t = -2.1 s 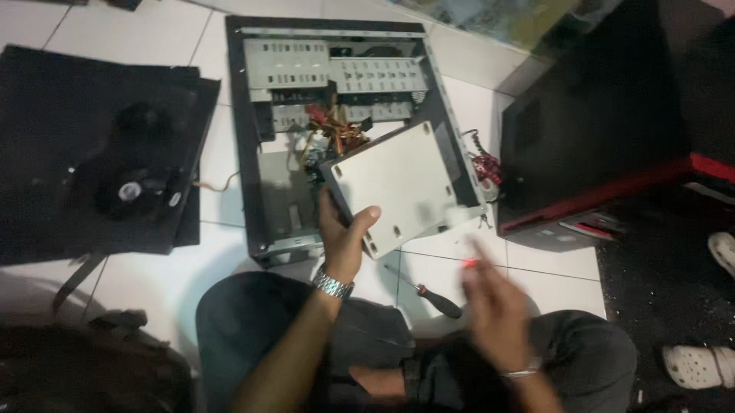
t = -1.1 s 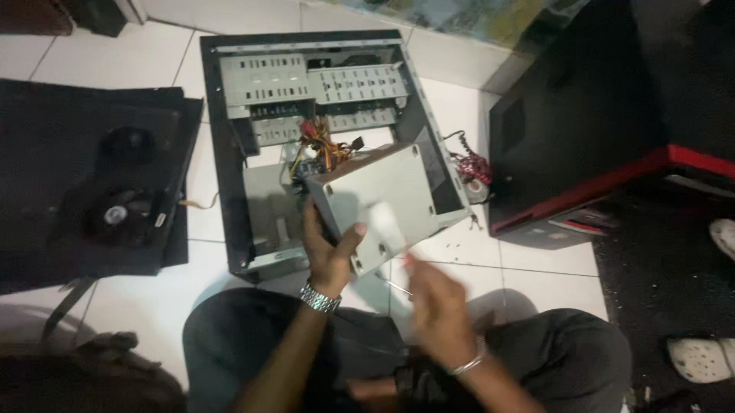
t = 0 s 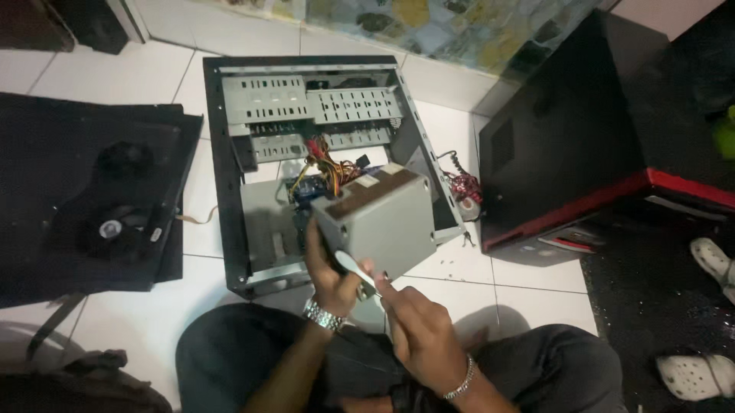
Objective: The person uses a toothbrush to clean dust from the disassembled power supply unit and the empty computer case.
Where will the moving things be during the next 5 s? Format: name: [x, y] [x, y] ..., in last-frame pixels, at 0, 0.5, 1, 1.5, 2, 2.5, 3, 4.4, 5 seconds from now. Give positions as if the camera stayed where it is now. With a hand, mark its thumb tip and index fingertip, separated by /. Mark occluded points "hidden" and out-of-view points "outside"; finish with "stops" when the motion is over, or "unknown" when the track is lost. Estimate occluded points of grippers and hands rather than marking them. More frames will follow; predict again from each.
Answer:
gray power supply unit with cables: [379, 223] [397, 235] [398, 239] [396, 242] [395, 241] [397, 234] [398, 240] [415, 247] [414, 251]
white and red toothbrush: [377, 282] [427, 271] [477, 219] [471, 221] [405, 313] [436, 282] [453, 268] [432, 287] [470, 237]
left hand: [367, 262]/[317, 214] [381, 283]/[341, 226] [378, 291]/[349, 232] [377, 287]/[338, 228] [375, 287]/[343, 229] [366, 285]/[347, 222] [378, 292]/[352, 228] [412, 290]/[370, 230] [415, 288]/[377, 227]
right hand: [394, 307]/[379, 279] [448, 304]/[427, 278] [491, 258]/[480, 234] [498, 258]/[469, 227] [451, 360]/[412, 310] [444, 301]/[438, 283] [462, 277]/[456, 297] [446, 304]/[433, 294] [485, 248]/[493, 266]

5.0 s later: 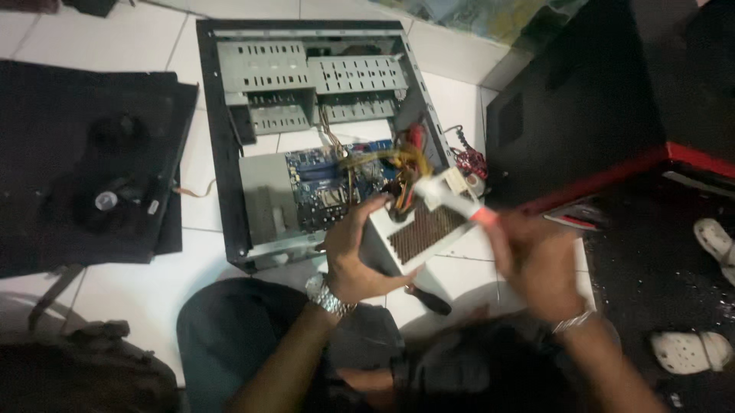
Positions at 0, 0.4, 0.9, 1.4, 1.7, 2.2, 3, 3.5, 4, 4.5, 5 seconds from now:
gray power supply unit with cables: [419, 226] [422, 223] [421, 224] [422, 226] [424, 223] [416, 219] [375, 212] [363, 204] [370, 218] [359, 215] [356, 207]
white and red toothbrush: [477, 213] [450, 239] [490, 221] [487, 235] [464, 263] [489, 261] [414, 265] [408, 242] [374, 265] [394, 298] [392, 317]
left hand: [419, 264]/[382, 201] [420, 267]/[379, 202] [421, 268]/[376, 204] [425, 268]/[380, 206] [419, 264]/[377, 200] [417, 257]/[371, 196] [328, 214]/[316, 190] [314, 202]/[303, 185] [324, 211]/[316, 198] [305, 208]/[306, 181] [290, 201]/[320, 180]
right hand: [492, 225]/[499, 243] [461, 252]/[454, 250] [496, 239]/[505, 254] [488, 255]/[485, 274] [472, 277]/[471, 285] [504, 280]/[488, 297] [430, 297]/[421, 304] [424, 284]/[430, 295] [397, 290]/[374, 263] [417, 328]/[395, 302] [412, 336]/[391, 324]

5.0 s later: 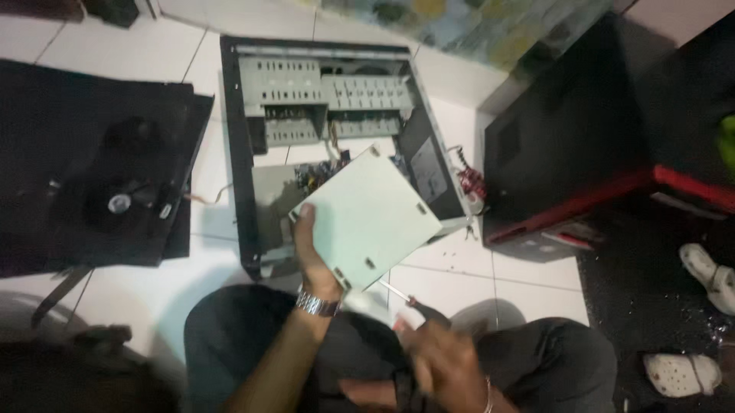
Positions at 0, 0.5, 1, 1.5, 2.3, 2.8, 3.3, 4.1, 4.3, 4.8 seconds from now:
gray power supply unit with cables: [367, 218] [387, 219] [381, 217] [380, 214] [378, 203] [383, 210] [379, 205] [369, 207] [379, 209] [430, 245]
white and red toothbrush: [400, 326] [423, 274] [448, 248] [435, 242] [432, 282] [418, 264] [430, 282] [477, 209] [472, 216] [534, 251]
left hand: [306, 209]/[334, 191] [329, 205]/[356, 202] [323, 208]/[346, 201] [325, 204]/[343, 198] [319, 204]/[353, 192] [323, 203]/[353, 193] [318, 202]/[357, 184] [312, 202]/[358, 187] [319, 203]/[357, 192] [386, 221]/[399, 202]
right hand: [419, 345]/[399, 333] [444, 285]/[428, 271] [459, 268]/[456, 246] [452, 264]/[442, 249] [443, 296]/[437, 278] [436, 280]/[421, 256] [451, 302]/[436, 295] [498, 227]/[484, 225] [464, 235]/[468, 220] [468, 278]/[503, 240]

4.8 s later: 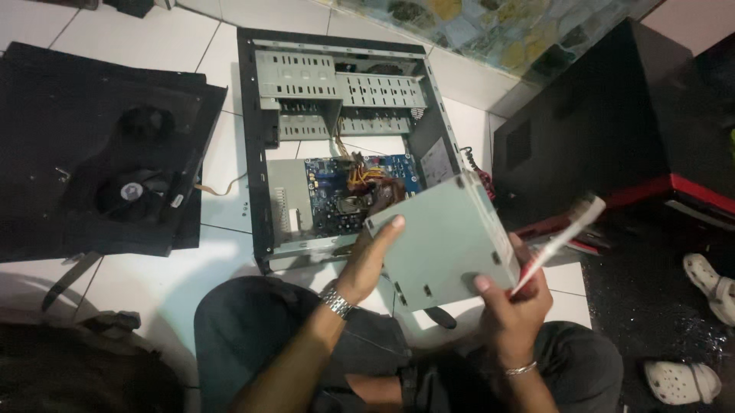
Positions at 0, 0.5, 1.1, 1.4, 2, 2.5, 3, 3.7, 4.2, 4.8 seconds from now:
gray power supply unit with cables: [442, 243] [426, 247] [383, 268] [385, 270] [380, 265] [390, 287] [423, 289] [463, 298] [457, 293] [464, 289]
white and red toothbrush: [547, 252] [478, 295] [483, 274] [448, 279] [475, 315] [486, 274] [491, 270] [493, 297] [493, 327] [496, 353]
left hand: [400, 217]/[412, 200] [392, 237]/[401, 214] [330, 217]/[388, 175] [331, 210]/[398, 167] [328, 241]/[385, 176] [360, 304]/[414, 210] [398, 333]/[427, 207] [460, 368]/[453, 233] [452, 356]/[439, 232] [453, 350]/[442, 225]
right hand: [479, 278]/[514, 241] [418, 305]/[480, 260] [488, 297]/[488, 272] [465, 302]/[462, 319] [487, 332]/[483, 321] [505, 294]/[491, 276] [508, 295]/[495, 272] [502, 323]/[500, 320] [504, 347]/[504, 357] [507, 373]/[514, 387]

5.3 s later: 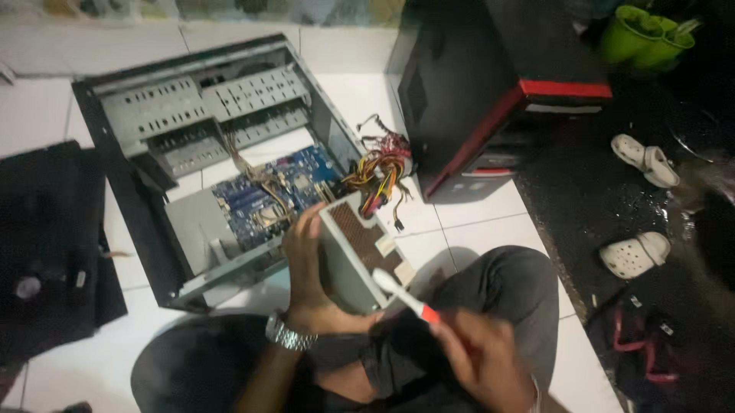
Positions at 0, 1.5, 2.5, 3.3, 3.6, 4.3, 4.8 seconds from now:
gray power supply unit with cables: [361, 255] [356, 263] [349, 264] [442, 306] [443, 321] [448, 304] [448, 304]
white and red toothbrush: [425, 311] [424, 258] [437, 209] [441, 220] [446, 237] [407, 251] [425, 332]
left hand: [384, 310]/[314, 216] [386, 323]/[319, 224] [391, 319]/[328, 225] [425, 373]/[361, 284] [414, 397]/[377, 298] [367, 295]/[360, 312] [342, 294]/[365, 292]
right hand: [438, 330]/[442, 343] [433, 268]/[452, 290] [454, 224]/[469, 248] [408, 229]/[430, 239] [404, 265]/[430, 271] [393, 273]/[380, 251] [441, 347]/[425, 325]

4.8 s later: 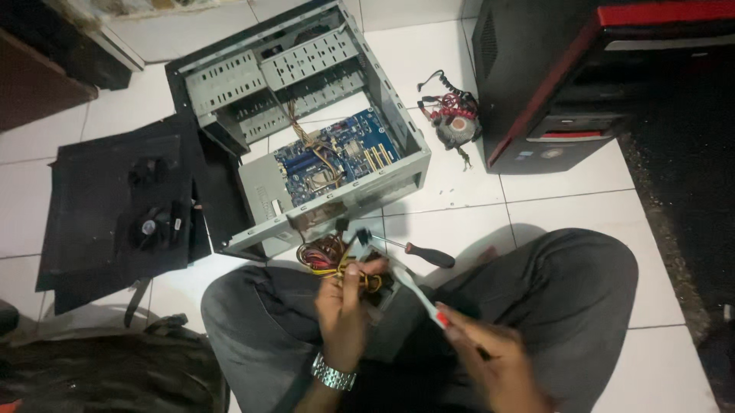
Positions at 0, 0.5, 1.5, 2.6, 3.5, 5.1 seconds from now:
white and red toothbrush: [438, 314] [407, 328] [420, 336] [461, 320] [465, 258] hidden
left hand: [352, 264]/[380, 265] [332, 276]/[368, 268] [321, 276]/[379, 279] [367, 285]/[388, 265] [422, 308]/[425, 290] [408, 318]/[414, 289]
right hand: [451, 333]/[440, 307] [421, 347]/[407, 329] [431, 353]/[423, 341] [474, 337]/[467, 313] [481, 273]/[484, 272] [628, 203]/[618, 210]

